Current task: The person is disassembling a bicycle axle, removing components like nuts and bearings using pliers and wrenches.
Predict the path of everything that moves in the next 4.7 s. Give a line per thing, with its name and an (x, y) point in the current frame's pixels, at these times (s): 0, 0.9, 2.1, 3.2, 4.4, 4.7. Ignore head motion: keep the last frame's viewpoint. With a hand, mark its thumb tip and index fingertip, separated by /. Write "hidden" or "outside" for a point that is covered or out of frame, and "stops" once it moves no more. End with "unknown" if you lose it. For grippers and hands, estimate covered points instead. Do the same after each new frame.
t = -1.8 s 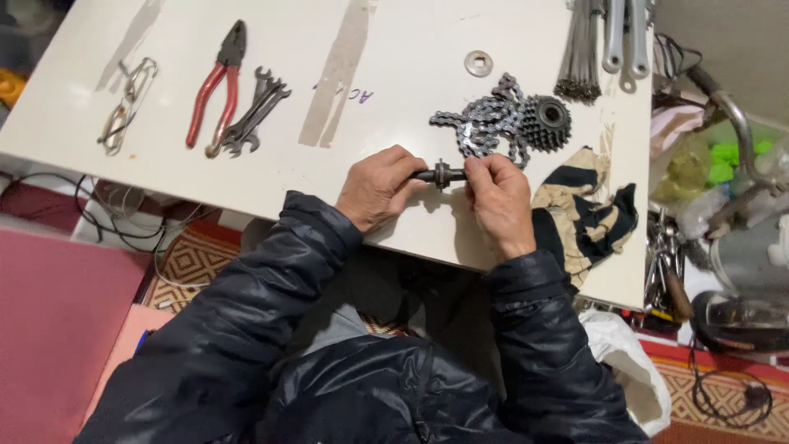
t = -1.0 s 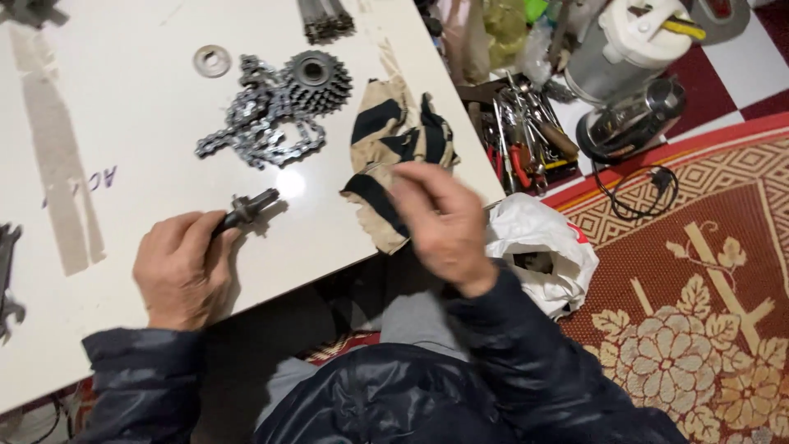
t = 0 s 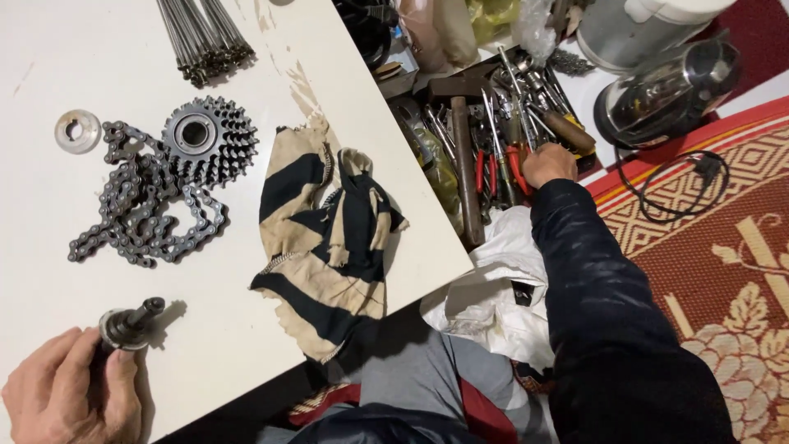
black bicycle axle: (120, 331) (115, 337) (71, 370) (112, 364) (106, 346) (103, 347)
slim metal wrench: hidden hidden (364, 315) (539, 283) hidden hidden
left hand: (120, 347)/(101, 334) (118, 349)/(104, 338) (78, 383)/(55, 371) (120, 373)/(91, 365) (106, 362)/(86, 350) (106, 363)/(85, 351)
right hand: (536, 158)/(537, 161) (544, 150)/(553, 129) (380, 335)/(351, 341) (544, 232)/(535, 203) (509, 131)/(507, 123) (534, 142)/(533, 142)

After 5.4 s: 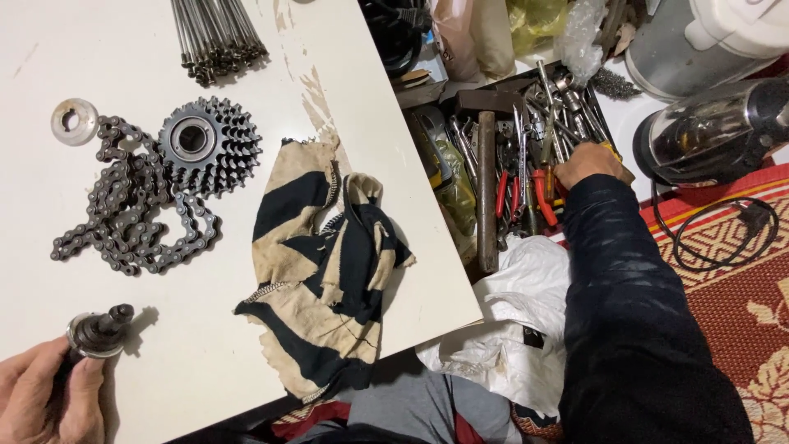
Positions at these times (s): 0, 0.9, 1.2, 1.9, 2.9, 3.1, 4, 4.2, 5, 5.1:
black bicycle axle: (91, 338) (88, 336) (95, 330) (104, 323) (70, 348) (70, 364) (65, 380) (61, 390) (54, 344) (31, 348)
silver offset ring wrench: hidden (579, 143) (580, 124) (591, 125) (223, 372) (213, 378) (189, 383) (170, 381) (154, 320) (199, 308)
left hand: (93, 352)/(68, 340) (94, 351)/(71, 340) (99, 351)/(72, 336) (100, 339)/(80, 322) (74, 363)/(56, 346) (72, 375)/(49, 359) (61, 398)/(64, 375) (57, 405)/(52, 378) (56, 367)/(53, 346) (38, 373)/(25, 349)
right hand: (561, 170)/(579, 170) (587, 129)/(578, 113) (601, 120)/(581, 108) (600, 108)/(598, 106) (133, 350)/(119, 327) (114, 352)/(108, 327) (96, 381)/(81, 344) (101, 383)/(72, 355) (54, 340)/(67, 308) (89, 326)/(105, 315)

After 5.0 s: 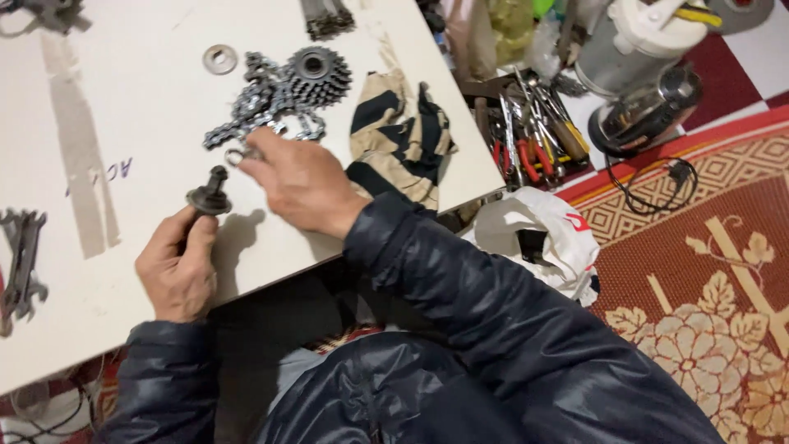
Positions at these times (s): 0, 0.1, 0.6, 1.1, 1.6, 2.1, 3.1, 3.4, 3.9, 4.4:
black bicycle axle: (205, 206) (191, 204) (198, 201) (205, 199) (202, 200) (196, 204) (180, 202) (186, 198) stops
silver offset ring wrench: (296, 175) (316, 182) (319, 185) stops
hammer with wooden handle: (482, 121) (482, 121) (482, 121) (482, 121) (482, 121) (488, 131) (493, 131) (497, 130) (502, 127) (526, 115)
left hand: (205, 224)/(202, 209) (193, 225)/(185, 206) (206, 214)/(190, 206) (209, 213)/(194, 207) (209, 212)/(186, 200) (205, 209)/(182, 198) (180, 212)/(157, 203) (199, 206)/(174, 197) stops
right hand: (246, 164)/(251, 148) (253, 173)/(261, 170) (266, 194)/(261, 190) (297, 197)/(291, 185) (538, 122)/(537, 111) (487, 179)/(505, 185) (510, 186)/(522, 180) (511, 183)/(524, 175) (517, 183)/(518, 178) (537, 174)/(540, 165)

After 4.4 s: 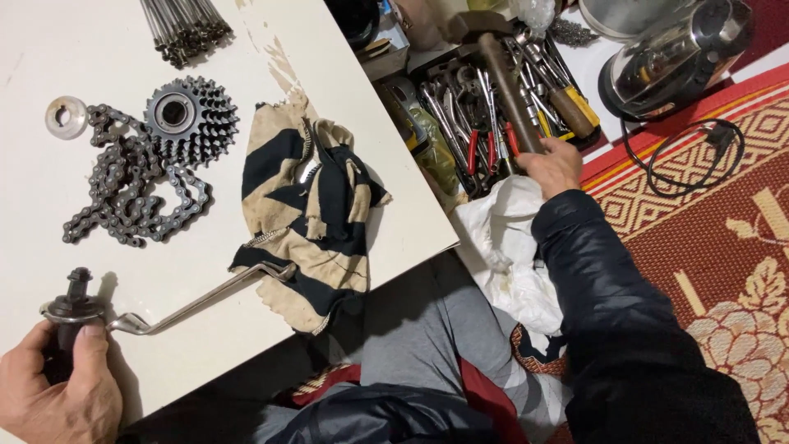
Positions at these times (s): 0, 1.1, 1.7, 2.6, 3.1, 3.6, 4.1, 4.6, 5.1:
black bicycle axle: (71, 317) (68, 320) (69, 327) (61, 328) (67, 326) (65, 329) stops
dark offset ring wrench: hidden hidden hidden hidden hidden hidden hidden (508, 107) (559, 113)
hammer with wooden handle: (507, 86) (525, 94) stops
white plastic bag: (508, 253) (538, 247) (505, 247) stops
left hand: (88, 324)/(57, 321) (89, 326)/(54, 320) (87, 333)/(51, 327) (81, 335)/(48, 329) (85, 338)/(54, 331) (86, 337)/(56, 331) (87, 335)/(57, 331) (83, 341)/(56, 331) (79, 340)/(56, 331)
right hand: (526, 164)/(530, 150) (492, 274)/(494, 259) (471, 162)/(486, 169) (502, 136)/(506, 132) (476, 136)/(478, 131) (470, 118)/(470, 120) (478, 119)/(478, 115) (515, 102)/(515, 97) (574, 101)/(572, 92)

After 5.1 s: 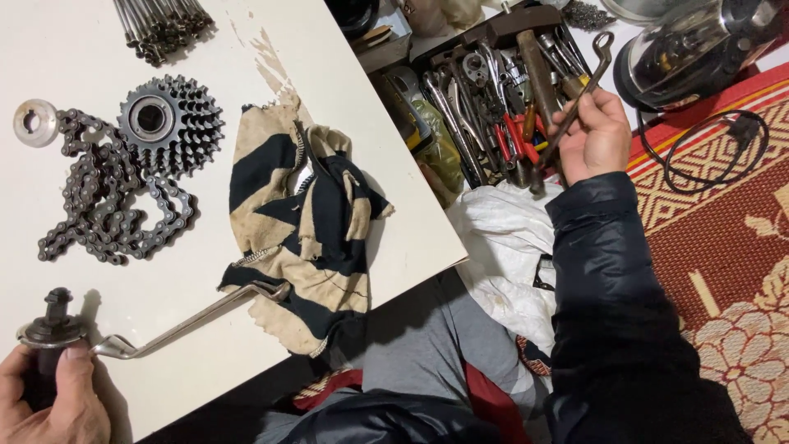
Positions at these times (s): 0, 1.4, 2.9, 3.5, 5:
black bicycle axle: (51, 340) (37, 356) (16, 378) (44, 353) outside
silver offset ring wrench: (190, 321) (190, 321) (148, 430) (143, 425) outside
dark offset ring wrench: (572, 112) (239, 292) (80, 337) (105, 317) (39, 366)
left hand: (69, 349)/(45, 339) (69, 358)/outside outside/(9, 426) outside/(7, 404) outside
right hand: (588, 100)/(587, 90) (204, 302)/(180, 304) (48, 369)/outside (78, 344)/(36, 332) (11, 384)/outside

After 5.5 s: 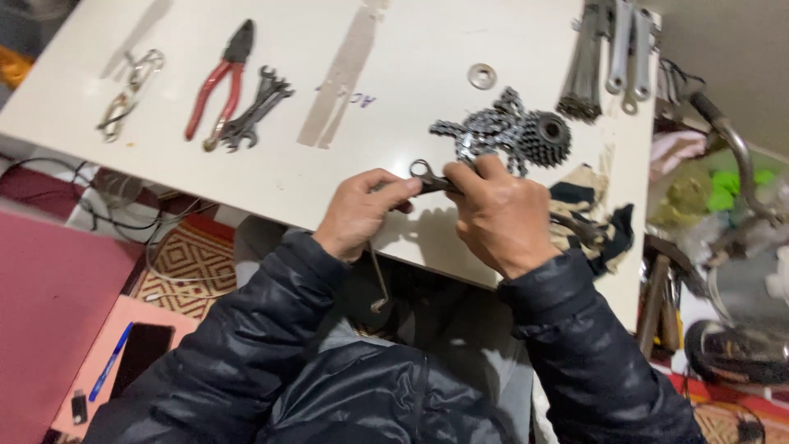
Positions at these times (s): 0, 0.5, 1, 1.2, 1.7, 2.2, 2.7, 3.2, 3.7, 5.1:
black bicycle axle: (432, 186) (423, 174) (419, 172) (421, 174) (423, 178) (426, 177) (425, 176) (434, 192) (437, 192) (448, 172)
silver offset ring wrench: (375, 257) (392, 261) (389, 266) (390, 266) (389, 267) (387, 263) (387, 261) (389, 257) (391, 256) (379, 237)
dark offset ring wrench: (508, 201) (493, 164) (532, 230) (521, 232) (524, 238) (535, 237) (553, 235) (511, 244) (528, 255) (537, 268)
left hand: (419, 180)/(411, 191) (393, 168)/(395, 183) (392, 165)/(391, 183) (393, 167)/(391, 183) (393, 170)/(391, 187) (394, 173)/(392, 190) (392, 172)/(389, 192) (407, 184)/(402, 203) (410, 186)/(408, 203) (407, 161)/(405, 183)
right hand: (454, 188)/(447, 176) (488, 169)/(483, 162) (524, 249)/(513, 238) (525, 255)/(511, 251) (521, 227)/(545, 198) (533, 218)/(544, 202) (567, 204)/(571, 173) (519, 181)/(502, 156) (527, 185)/(508, 171) (566, 183)/(538, 195)

